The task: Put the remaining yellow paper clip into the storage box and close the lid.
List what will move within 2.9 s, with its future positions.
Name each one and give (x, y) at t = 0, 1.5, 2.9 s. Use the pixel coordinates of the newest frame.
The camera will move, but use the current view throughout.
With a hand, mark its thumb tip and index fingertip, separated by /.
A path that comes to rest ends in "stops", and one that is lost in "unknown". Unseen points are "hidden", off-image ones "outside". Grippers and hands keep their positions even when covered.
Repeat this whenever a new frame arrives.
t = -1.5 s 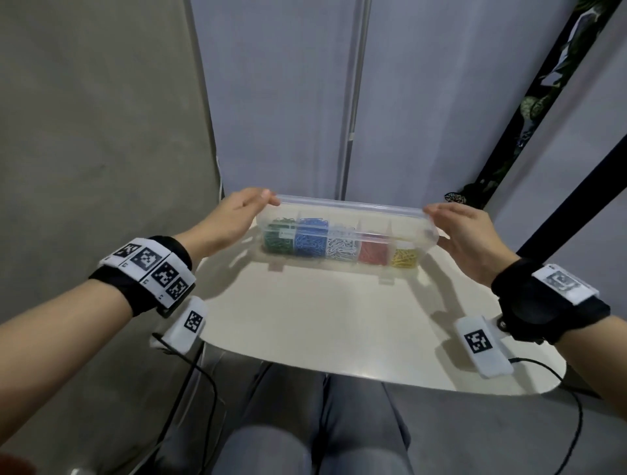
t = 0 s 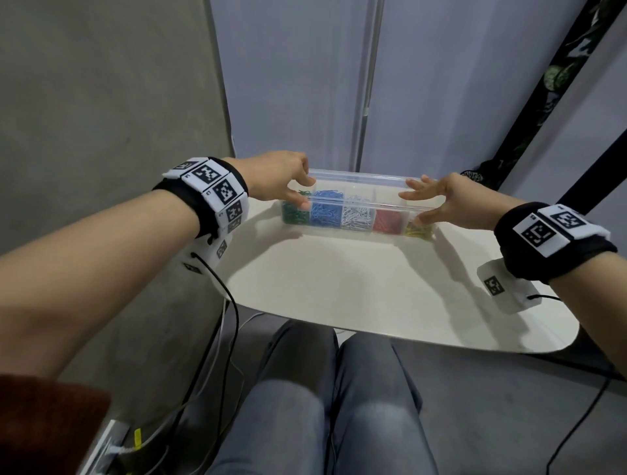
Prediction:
clear plastic paper clip storage box: (360, 206) (359, 205) (391, 206)
left hand: (308, 203)/(308, 186) (304, 204)/(293, 195) (342, 216)/(337, 183)
right hand: (416, 222)/(400, 195) (419, 219)/(402, 193) (446, 225)/(446, 189)

